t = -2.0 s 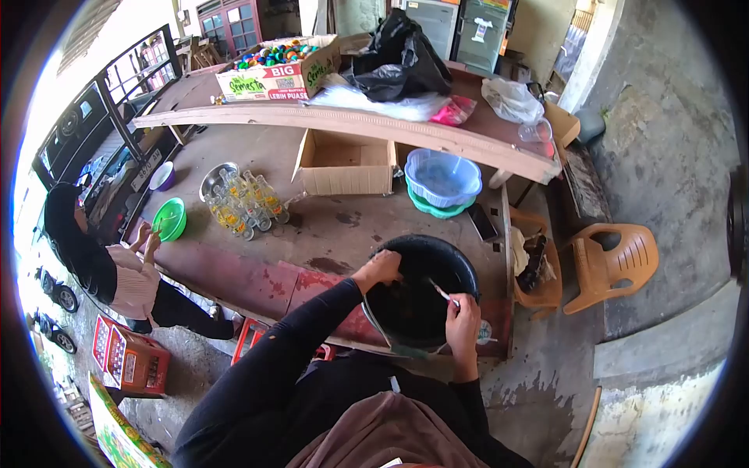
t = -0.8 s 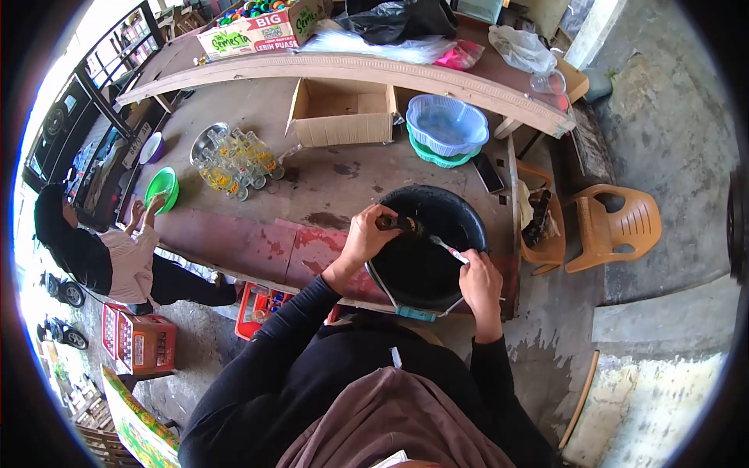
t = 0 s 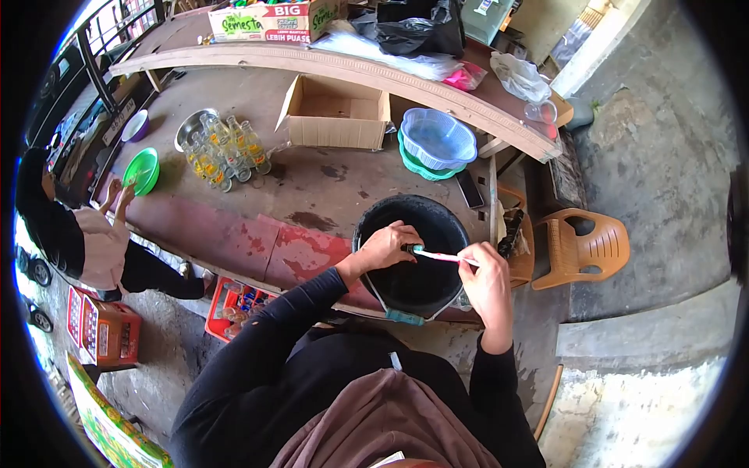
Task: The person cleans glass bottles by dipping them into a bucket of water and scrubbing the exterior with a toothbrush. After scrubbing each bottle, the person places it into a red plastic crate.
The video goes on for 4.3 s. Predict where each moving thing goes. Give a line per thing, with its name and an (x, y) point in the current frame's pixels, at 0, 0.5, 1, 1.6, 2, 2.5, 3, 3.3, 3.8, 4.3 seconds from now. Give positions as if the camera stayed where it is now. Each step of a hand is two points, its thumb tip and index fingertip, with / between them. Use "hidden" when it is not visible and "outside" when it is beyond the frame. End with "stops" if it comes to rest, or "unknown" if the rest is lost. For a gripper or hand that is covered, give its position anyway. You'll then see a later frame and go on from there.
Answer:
pink and white toothbrush: (445, 256) (411, 240) (417, 236) (419, 234) (430, 228) (437, 243) (444, 249) (439, 254) (429, 259) (426, 253)
glass bottle with yellow label: (408, 248) (397, 243) (397, 243) (396, 255) (397, 249) (396, 238) (397, 242) (393, 250) stops
left hand: (412, 258)/(421, 243) (405, 252)/(412, 231) (407, 253)/(410, 232) (406, 253)/(407, 232) (405, 247)/(405, 230) (396, 232)/(395, 215) (396, 231)/(393, 216) (386, 230)/(387, 224) (383, 247)/(382, 240) (381, 250)/(381, 234)
right hand: (463, 258)/(463, 253) (418, 233)/(424, 234) (424, 227)/(428, 218) (426, 221)/(426, 217) (453, 213)/(449, 214) (446, 229)/(448, 230) (450, 240)/(453, 242) (446, 248)/(450, 250) (438, 270)/(439, 262) (438, 267)/(438, 263)

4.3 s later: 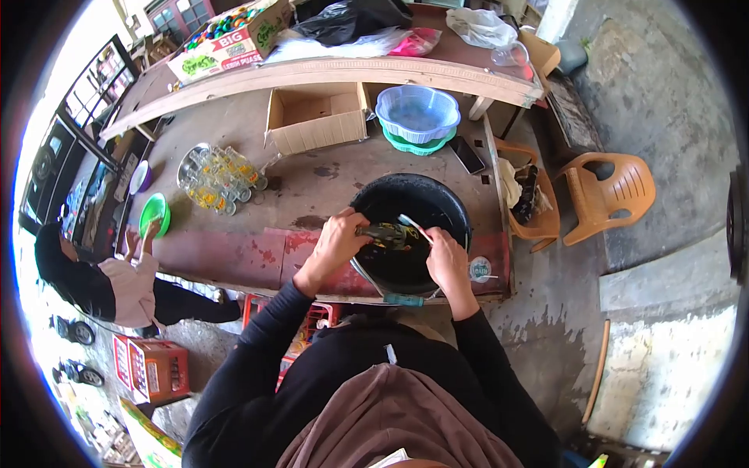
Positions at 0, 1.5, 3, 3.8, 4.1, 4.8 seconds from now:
pink and white toothbrush: (420, 230) (382, 239) (406, 223) (396, 231) (399, 234) (384, 244)
glass bottle with yellow label: (384, 235) (368, 233) (377, 251) (372, 247) (364, 243) (365, 244)
left hand: (368, 236)/(366, 221) (344, 243)/(329, 250) (362, 288)/(368, 275) (361, 256)/(351, 250) (357, 238)/(342, 237) (357, 246)/(353, 232)
right hand: (436, 242)/(435, 238) (407, 250)/(399, 239) (426, 229)/(416, 222) (417, 241)/(407, 232) (419, 247)/(409, 236) (406, 260)/(395, 248)

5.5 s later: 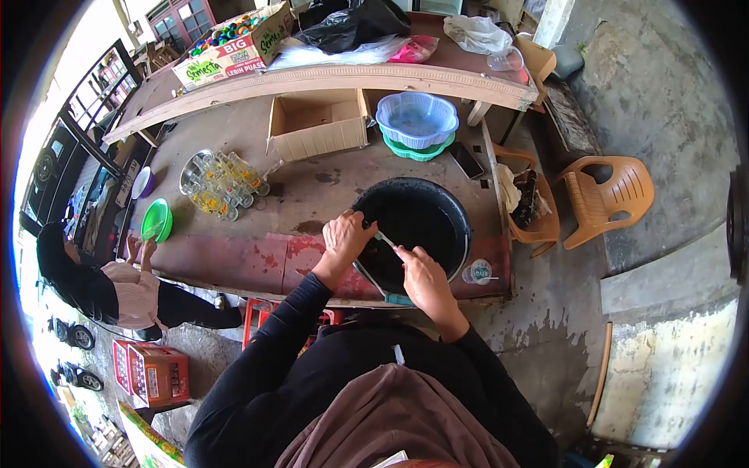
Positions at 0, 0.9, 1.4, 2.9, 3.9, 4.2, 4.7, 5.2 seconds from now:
pink and white toothbrush: (390, 243) (391, 235) (394, 237) (418, 229) (419, 228) (401, 232) (407, 234) (383, 235)
glass bottle with yellow label: (369, 238) (371, 229) (376, 240) (365, 234) (368, 240) (364, 230) (360, 224) (354, 233)
left hand: (378, 221)/(358, 223) (375, 227)/(368, 220) (381, 224)/(366, 218) (350, 243)/(340, 235) (350, 255)/(349, 245) (355, 225)/(342, 216) (343, 206)/(325, 211) (328, 216)/(311, 228)
right hand: (409, 262)/(400, 247) (406, 251)/(399, 238) (407, 259)/(405, 246) (429, 245)/(423, 231) (432, 239)/(426, 228) (418, 247)/(411, 232) (421, 253)/(415, 237) (405, 260)/(398, 241)

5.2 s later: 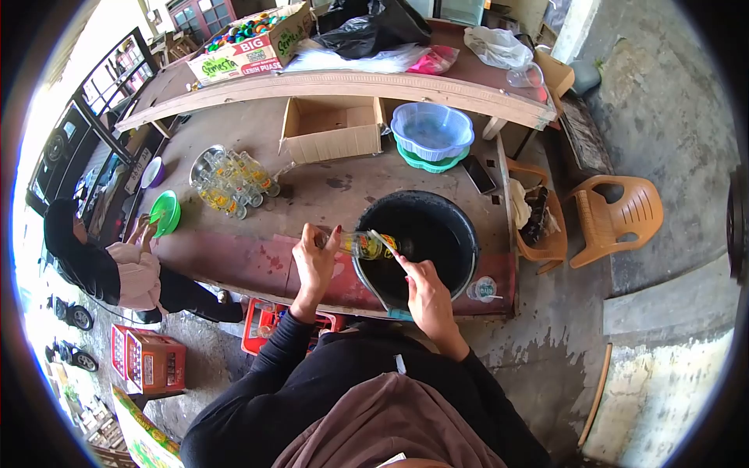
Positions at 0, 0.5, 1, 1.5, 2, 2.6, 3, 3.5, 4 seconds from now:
pink and white toothbrush: (391, 249) (419, 247) (391, 255) (418, 246) (412, 247) (432, 246) (428, 244) (433, 246) (416, 247)
glass bottle with yellow label: (362, 245) (367, 252) (368, 258) (370, 266) (376, 269) (375, 262) (371, 244) (401, 241) (399, 250)
left hand: (337, 225)/(319, 236) (343, 269)/(324, 267) (350, 297)/(348, 290) (350, 318)/(355, 302) (348, 317)/(358, 305) (357, 285)/(354, 277) (378, 242)/(371, 223) (409, 246)/(408, 229) (404, 257)/(410, 239)
right hand: (411, 275)/(405, 255) (434, 271)/(427, 251) (415, 277)/(405, 261) (436, 262)/(428, 249) (433, 268)/(424, 252) (448, 261)/(441, 248) (442, 255)/(437, 245) (459, 256)/(454, 245) (432, 238)/(430, 232)

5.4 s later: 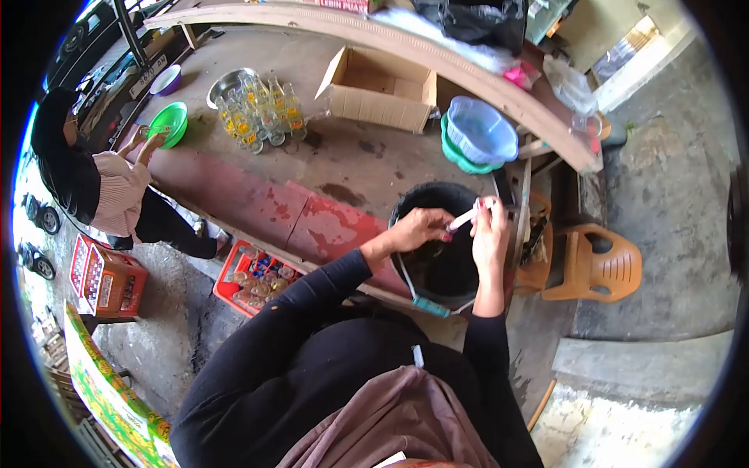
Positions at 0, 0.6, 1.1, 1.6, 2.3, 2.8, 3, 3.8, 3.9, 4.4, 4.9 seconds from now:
pink and white toothbrush: (465, 218) (465, 221) (458, 220) (465, 222) (460, 224) (463, 221) (462, 218) (461, 242) (462, 245) (474, 255) (462, 276)
glass bottle with yellow label: (437, 239) (441, 234) (435, 227) (436, 226) (440, 238) (436, 238) (436, 235) (440, 241) (440, 242) (456, 247) (454, 241)
left hand: (446, 234)/(452, 221) (447, 244)/(450, 225) (445, 241)/(438, 223) (445, 235)/(448, 214) (442, 233)/(456, 220) (443, 229)/(458, 217) (446, 227)/(457, 214) (436, 250)/(452, 229) (434, 252)/(452, 232) (445, 245)/(462, 235) (431, 252)/(445, 246)
right hand: (478, 197)/(476, 204) (472, 201)/(475, 213) (469, 203)/(471, 215) (478, 207)/(478, 216) (466, 209)/(462, 212) (475, 202)/(468, 206) (472, 204)/(469, 205) (472, 238)/(469, 240) (476, 242)/(473, 241) (480, 253)/(480, 250) (475, 273)/(472, 272)

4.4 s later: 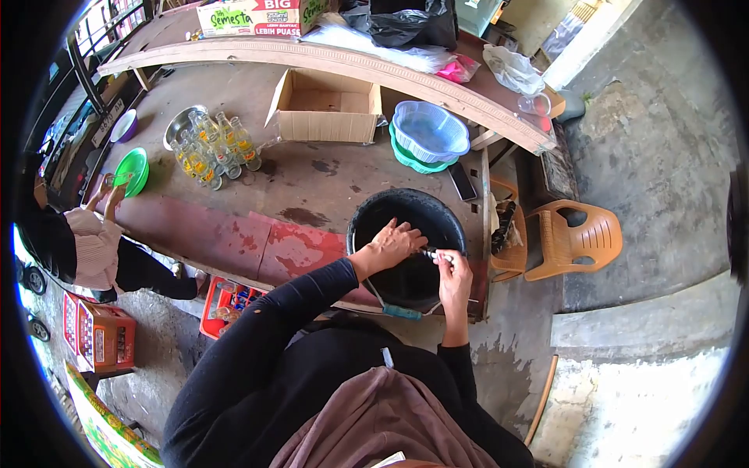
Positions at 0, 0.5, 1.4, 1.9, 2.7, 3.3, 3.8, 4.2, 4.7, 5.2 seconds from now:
pink and white toothbrush: (437, 255) (430, 278) (467, 236) (438, 246) (414, 231) (406, 236) (409, 239) (411, 242) (407, 240) (413, 238)
glass bottle with yellow label: (419, 250) (415, 245) (408, 235) (387, 226) (393, 238) stops
left hand: (408, 250)/(422, 238) (397, 259)/(409, 250) (409, 244)/(414, 227) (391, 230)/(393, 213) (401, 246)/(404, 225) stops
right hand: (441, 253)/(442, 250) (443, 272)/(439, 272) (485, 230)/(492, 234) (452, 239)/(456, 242) (420, 216)/(427, 222) (408, 224)/(417, 233) (416, 234)/(415, 233) (419, 234)/(419, 234) (408, 233)/(410, 235) (424, 229)/(421, 228)

